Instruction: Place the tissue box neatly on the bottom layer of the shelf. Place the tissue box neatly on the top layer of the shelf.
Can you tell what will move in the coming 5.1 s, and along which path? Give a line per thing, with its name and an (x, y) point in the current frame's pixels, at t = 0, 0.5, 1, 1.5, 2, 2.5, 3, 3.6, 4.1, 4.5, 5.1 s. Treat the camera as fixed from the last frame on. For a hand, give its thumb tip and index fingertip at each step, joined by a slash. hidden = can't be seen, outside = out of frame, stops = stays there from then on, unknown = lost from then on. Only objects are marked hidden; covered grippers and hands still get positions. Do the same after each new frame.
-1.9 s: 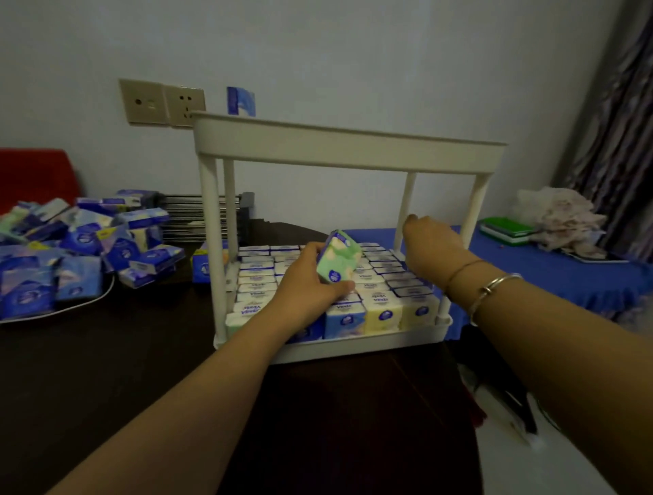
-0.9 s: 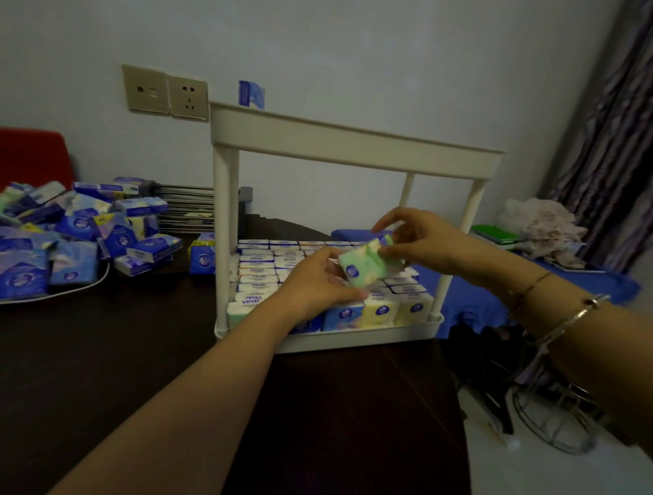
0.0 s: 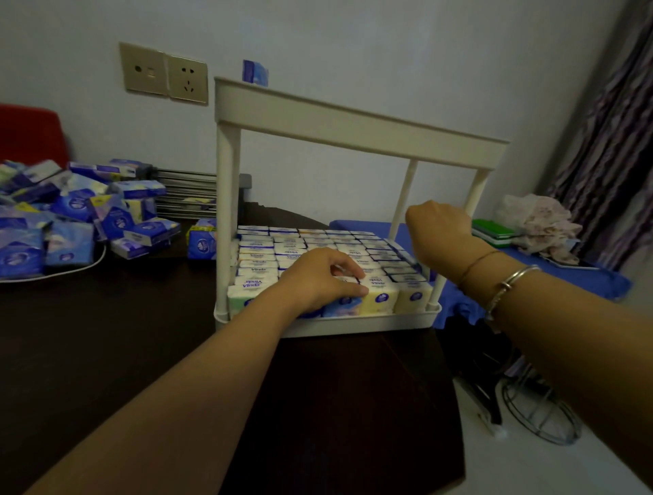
blue and pink tissue pack: (19, 253) (19, 253) (19, 253) (19, 253) (19, 253) (19, 253) (19, 253) (19, 253) (12, 249) outside outside
left hand: (368, 289)/(367, 274) (368, 289)/(366, 274) (367, 289)/(367, 275) (368, 288)/(367, 273) (285, 283)/(287, 249) (169, 337)/(181, 284) outside outside outside outside unknown
right hand: (431, 233)/(425, 227) (425, 235)/(425, 234) (414, 254)/(425, 253) (423, 283)/(423, 274) (344, 285)/(345, 256) (276, 341)/(279, 301) outside outside outside/(28, 219) outside unknown

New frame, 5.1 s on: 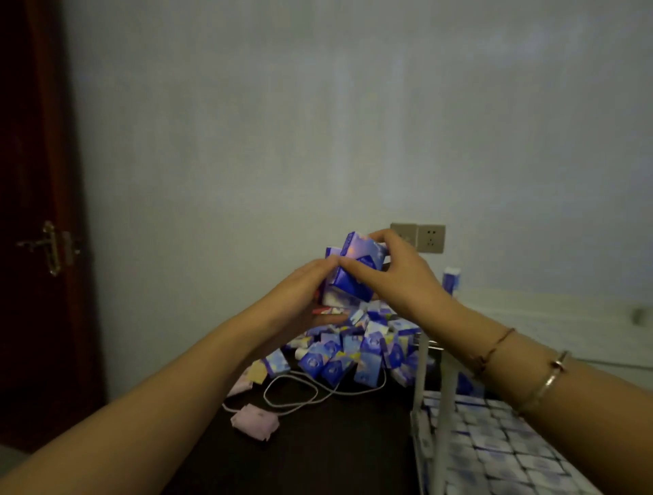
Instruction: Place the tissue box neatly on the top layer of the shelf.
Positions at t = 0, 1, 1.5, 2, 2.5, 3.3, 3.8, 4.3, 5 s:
blue and pink tissue pack: (357, 265) (488, 302) (465, 296) (464, 302) stops
blue and purple tissue pack: (333, 278) (449, 294) (443, 282) hidden hidden hidden hidden hidden hidden
light blue tissue pack: (368, 368) (368, 368) (368, 368) (368, 368) (368, 368) (367, 366) (366, 367) (356, 374) (341, 284)
pair of blue multicolored tissue packs: (326, 363) (326, 363) (326, 363) (326, 363) (326, 363) (323, 360) (331, 361) (327, 362) (313, 281)
left hand: (345, 257)/(363, 265) (440, 286)/(453, 274) (441, 298)/(447, 287) (441, 295)/(440, 288) (314, 333)/(312, 319) (318, 363)/(308, 346) (332, 360)/(325, 355) (335, 378)/(319, 347) (340, 288)/(318, 254)
right hand: (345, 254)/(363, 241) (485, 305)/(481, 277) (455, 303)/(457, 304) (488, 310)/(479, 297) (325, 300)/(322, 274) (340, 368)/(376, 364) (354, 372)/(378, 369) (363, 380)/(370, 377) (338, 290)/(343, 279)

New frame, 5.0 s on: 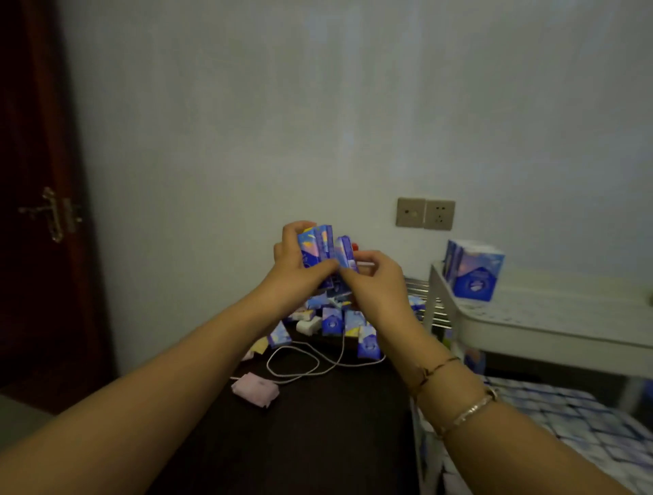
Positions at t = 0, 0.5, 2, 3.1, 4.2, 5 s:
light blue tissue pack: (346, 255) (493, 199) hidden hidden hidden hidden
pair of blue multicolored tissue packs: (316, 248) (459, 209) (485, 283) (477, 287) stops
dark blue tissue pack: hidden hidden hidden hidden (242, 336) (258, 316)
light blue floral tissue pack: (279, 335) (279, 335) (279, 335) (279, 335) (275, 334) (274, 315)
left hand: (345, 259)/(322, 222) (467, 182)/(469, 195) (485, 313)/(467, 274) (295, 289)/(292, 266) (249, 337)/(228, 329) (256, 312)/(259, 320)
right hand: (343, 261)/(348, 250) (465, 237)/(486, 181) (480, 308)/(473, 274) (315, 262)/(307, 235) (269, 343)/(286, 325) (272, 330)/(282, 303)

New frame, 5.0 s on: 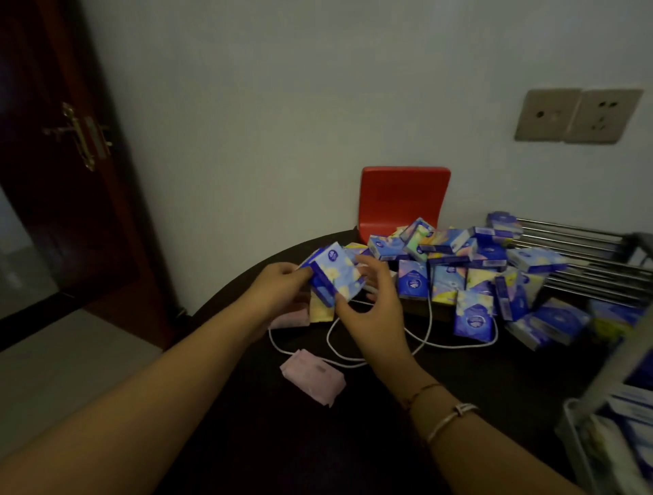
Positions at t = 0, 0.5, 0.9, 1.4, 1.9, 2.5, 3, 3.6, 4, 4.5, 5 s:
dark blue tissue pack: (314, 269) (339, 276) (364, 292) (349, 298) (430, 193) hidden hidden hidden hidden hidden hidden
light blue floral tissue pack: (338, 272) (363, 293) (388, 313) (371, 327) (444, 289) hidden hidden hidden hidden hidden hidden
blue and cream tissue pack: (474, 314) (472, 313) (471, 311) (469, 312) (540, 220) hidden hidden hidden hidden hidden hidden
left hand: (312, 266)/(317, 277) (352, 274)/(338, 283) (378, 294)/(364, 296) (362, 302)/(347, 300) (420, 241)/(439, 212) unknown
right hand: (337, 296)/(353, 257) (443, 306)/(450, 283) (461, 329)/(468, 310) (464, 331)/(482, 323) (531, 172)/(583, 132) unknown

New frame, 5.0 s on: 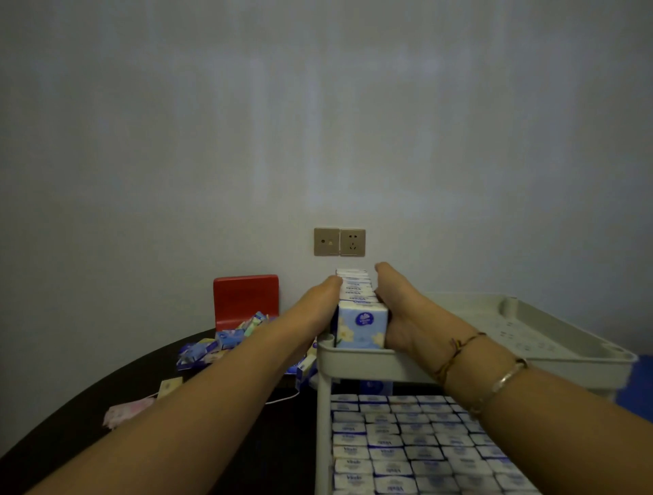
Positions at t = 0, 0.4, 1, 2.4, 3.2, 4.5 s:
blue tissue pack with yellow end: hidden hidden hidden (194, 391) (174, 386) (394, 220)
pair of blue tissue packs: (258, 331) (258, 331) (258, 331) (259, 330) (223, 334) (414, 226)
left hand: (340, 281)/(357, 298) (283, 274)/(290, 278) (164, 391)/(170, 375) (217, 399)/(196, 376) (205, 377)/(181, 357) (403, 233)/(365, 174)
right hand: (374, 264)/(347, 293) (344, 228)/(337, 242) (228, 386)/(245, 375) (261, 346)/(258, 319) (219, 342)/(234, 321) (390, 219)/(396, 224)

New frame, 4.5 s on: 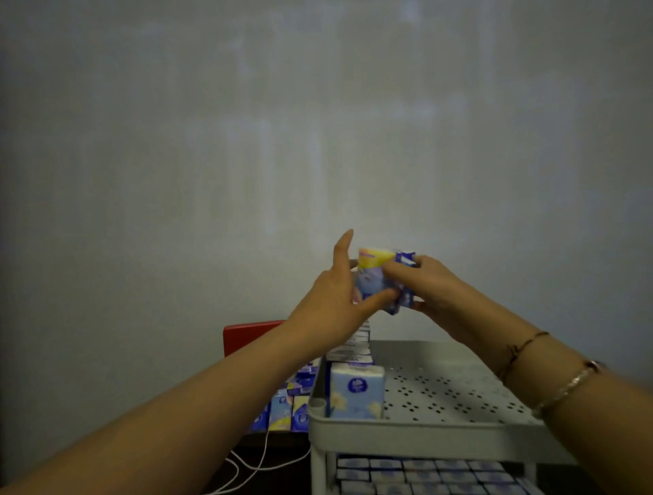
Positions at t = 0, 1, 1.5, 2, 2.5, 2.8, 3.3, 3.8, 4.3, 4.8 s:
blue tissue pack with yellow end: (377, 278) (392, 352) hidden hidden hidden hidden hidden (391, 360) stops
pair of blue tissue packs: (405, 278) (390, 326) hidden hidden hidden hidden hidden hidden hidden hidden
pink tissue pack: outside outside outside outside outside outside (92, 467) (254, 347) (321, 347) (317, 353)
yellow tissue pack: (164, 457) (164, 457) (164, 457) (164, 457) (164, 458) (167, 469) (166, 405) (309, 282) (351, 301) (338, 295)
right hand: (381, 271)/(387, 275) (391, 360)/(397, 364) (317, 321)/(311, 297) outside/(148, 489) (174, 473)/(163, 439) (162, 486)/(162, 458) (167, 392)/(174, 390) (315, 286)/(313, 273) (351, 302)/(354, 301) (327, 285)/(342, 290)

